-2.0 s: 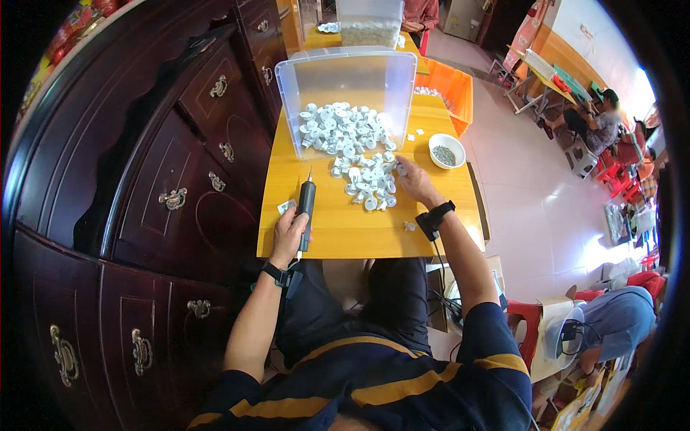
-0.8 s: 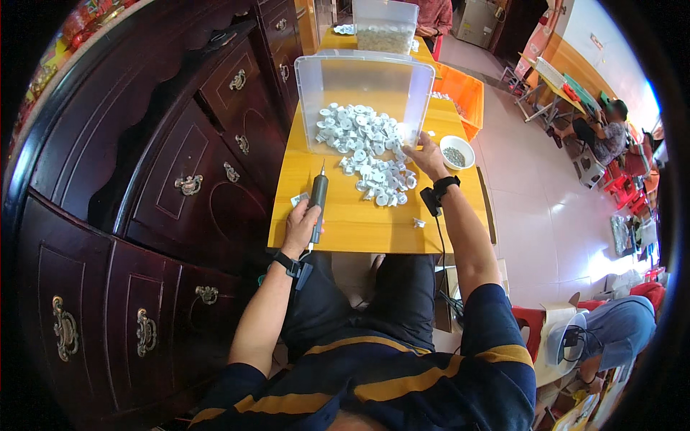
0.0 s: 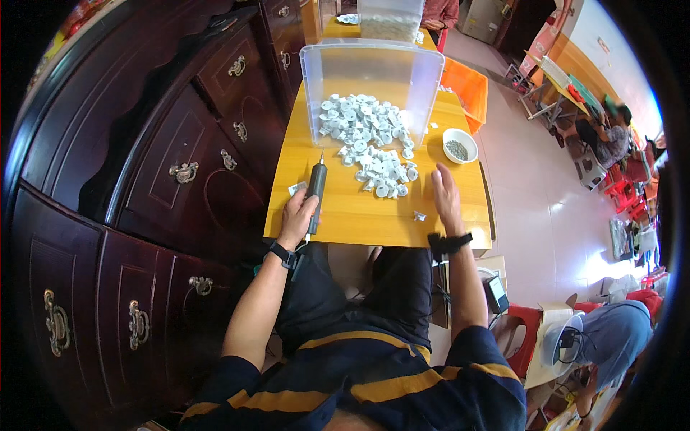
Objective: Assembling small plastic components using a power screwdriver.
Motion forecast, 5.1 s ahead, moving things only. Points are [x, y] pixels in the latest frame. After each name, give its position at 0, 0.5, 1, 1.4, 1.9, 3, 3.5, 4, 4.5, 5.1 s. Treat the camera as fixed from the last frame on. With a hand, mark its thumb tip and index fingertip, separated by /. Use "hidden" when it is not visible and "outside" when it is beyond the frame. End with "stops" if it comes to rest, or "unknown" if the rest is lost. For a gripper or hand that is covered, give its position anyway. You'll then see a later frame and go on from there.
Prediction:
dark grey power screwdriver: [315, 193] [312, 191] [312, 190] [313, 190] [309, 195] [317, 195] [341, 227] [354, 247] [364, 252] [363, 254]
left hand: [315, 195]/[318, 197] [315, 195]/[317, 194] [312, 194]/[315, 189] [313, 195]/[316, 189] [310, 199]/[312, 197] [317, 199]/[320, 198] [339, 235]/[341, 225] [352, 253]/[354, 250] [361, 262]/[364, 255] [357, 262]/[364, 259]
right hand: [435, 172]/[439, 164] [387, 171]/[403, 159] [423, 164]/[433, 154] [457, 150]/[458, 143] [450, 165]/[451, 166] [448, 175]/[447, 170] [422, 201]/[420, 200] [415, 195]/[413, 195] [405, 209]/[405, 206] [401, 209]/[400, 204]

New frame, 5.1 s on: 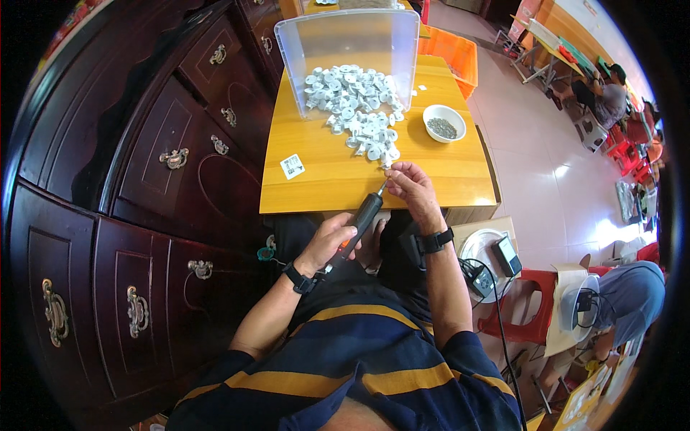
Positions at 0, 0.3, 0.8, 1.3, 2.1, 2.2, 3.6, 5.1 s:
dark grey power screwdriver: [361, 221] [348, 220] [351, 220] [364, 218] [368, 221] [368, 219] [369, 218] [350, 199]
small white plastic component: [386, 163] [389, 162] [395, 166] [401, 173] [400, 177] [400, 176] [400, 178] [421, 165]
left hand: [354, 229]/[362, 227] [345, 225]/[352, 223] [347, 227]/[354, 224] [361, 225]/[364, 223] [368, 225]/[368, 226] [368, 224]/[369, 226] [365, 222]/[370, 226] [349, 198]/[353, 202]
right hand: [395, 172]/[394, 168] [392, 160]/[397, 160] [393, 168]/[391, 162] [398, 174]/[395, 167] [396, 178]/[393, 171] [396, 177]/[393, 171] [396, 178]/[395, 172] [416, 163]/[414, 156]

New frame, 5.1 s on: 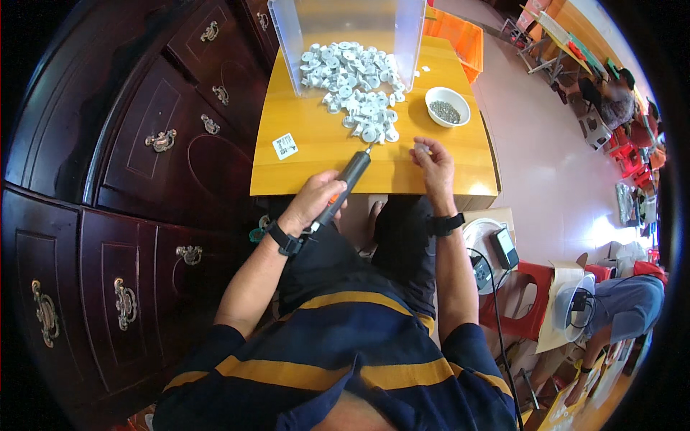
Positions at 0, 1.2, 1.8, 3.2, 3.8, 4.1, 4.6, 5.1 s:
dark grey power screwdriver: [345, 182] [335, 172] [333, 172] [337, 176] [351, 200] [355, 210] [361, 214] [364, 223]
left hand: [344, 182]/[348, 186] [332, 178]/[337, 176] [331, 177]/[337, 175] [332, 185]/[342, 180] [347, 208]/[354, 202] [353, 216]/[359, 217] [357, 219]/[362, 221] [363, 227]/[366, 227]
right hand: [416, 147]/[414, 140] [413, 102]/[413, 102] [412, 98]/[418, 99] [384, 140]/[384, 138] [395, 162]/[396, 161] [396, 168]/[397, 165] [405, 170]/[406, 165] [410, 182]/[412, 177]

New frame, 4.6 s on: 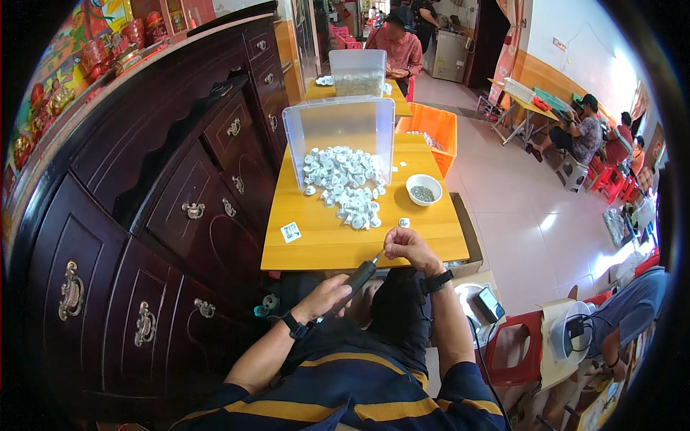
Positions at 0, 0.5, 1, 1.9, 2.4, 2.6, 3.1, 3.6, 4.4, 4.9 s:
dark grey power screwdriver: [353, 284] [355, 291] [351, 283] [316, 307] [315, 322] [320, 319] [329, 316] [339, 306] [364, 276] [364, 275]
small white plastic component: [404, 223] [404, 223] [405, 229] [410, 219] [417, 214] [423, 221] [409, 227] [397, 231] [393, 236] [392, 237]
left hand: [349, 288]/[354, 291] [355, 294]/[358, 296] [350, 289]/[355, 286] [316, 312]/[321, 306] [313, 328]/[318, 321] [318, 327]/[322, 318] [326, 324]/[330, 319] [338, 312]/[340, 310] [363, 280]/[361, 285] [364, 279]/[361, 285]
right hand: [387, 247]/[388, 243] [392, 257]/[393, 253] [402, 226]/[403, 219] [406, 221]/[411, 217] [418, 215]/[414, 208] [419, 220]/[420, 215] [406, 225]/[405, 220] [395, 231]/[390, 224] [390, 239]/[389, 231] [389, 240]/[390, 231]

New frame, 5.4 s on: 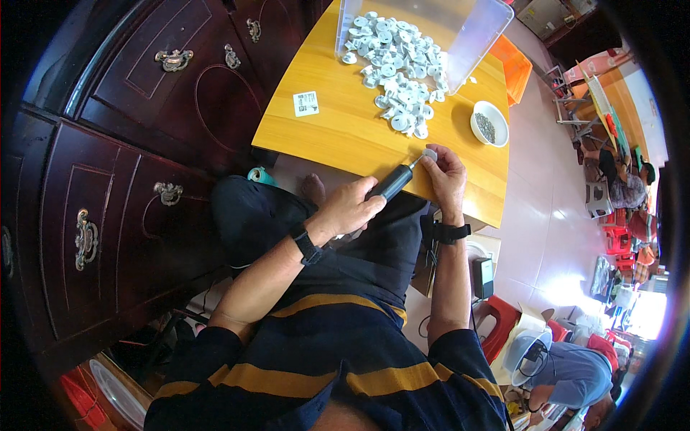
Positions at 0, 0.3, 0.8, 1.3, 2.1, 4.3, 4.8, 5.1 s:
dark grey power screwdriver: [383, 192] [382, 192] [382, 191] [367, 190] [365, 216] [352, 205] [362, 206] [368, 209]
small white plastic component: [430, 156] [429, 158] [428, 159] [452, 150] [449, 158] stops
left hand: [379, 200]/[376, 200] [380, 199]/[378, 200] [383, 195]/[383, 197] [365, 194]/[366, 199] [363, 223]/[356, 229] [350, 211]/[359, 198] [360, 217]/[366, 208] [364, 219]/[370, 211]
right hand: [425, 158]/[428, 148] [423, 159]/[426, 149] [423, 159]/[426, 150] [448, 150]/[450, 142] [453, 175]/[455, 168] [444, 164]/[450, 157] [449, 161]/[460, 150] [449, 158]/[454, 146]

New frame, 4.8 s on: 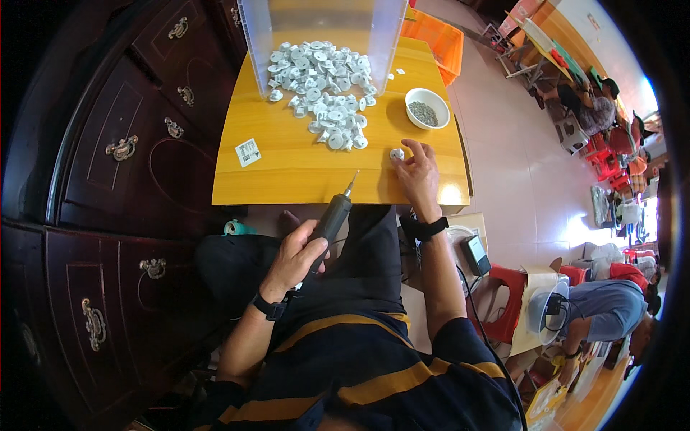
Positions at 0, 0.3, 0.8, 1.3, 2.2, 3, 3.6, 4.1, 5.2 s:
dark grey power screwdriver: [325, 231] [330, 231] [338, 228] [339, 229] [346, 222] [348, 225] [344, 226] [345, 224] [345, 218]
small white plastic component: [397, 155] [399, 153] [386, 168] [388, 172] [383, 174] stops
left hand: [325, 241]/[330, 230] [330, 242]/[334, 232] [337, 241]/[339, 231] [339, 240]/[337, 231] [345, 232]/[344, 228] [346, 234]/[345, 230] [343, 229]/[342, 237] [344, 228]/[344, 236] [345, 224]/[348, 222]
right hand: [399, 158]/[406, 144] [399, 156]/[401, 143] [385, 169]/[383, 155] [384, 168]/[382, 160] [379, 175]/[377, 165] unknown

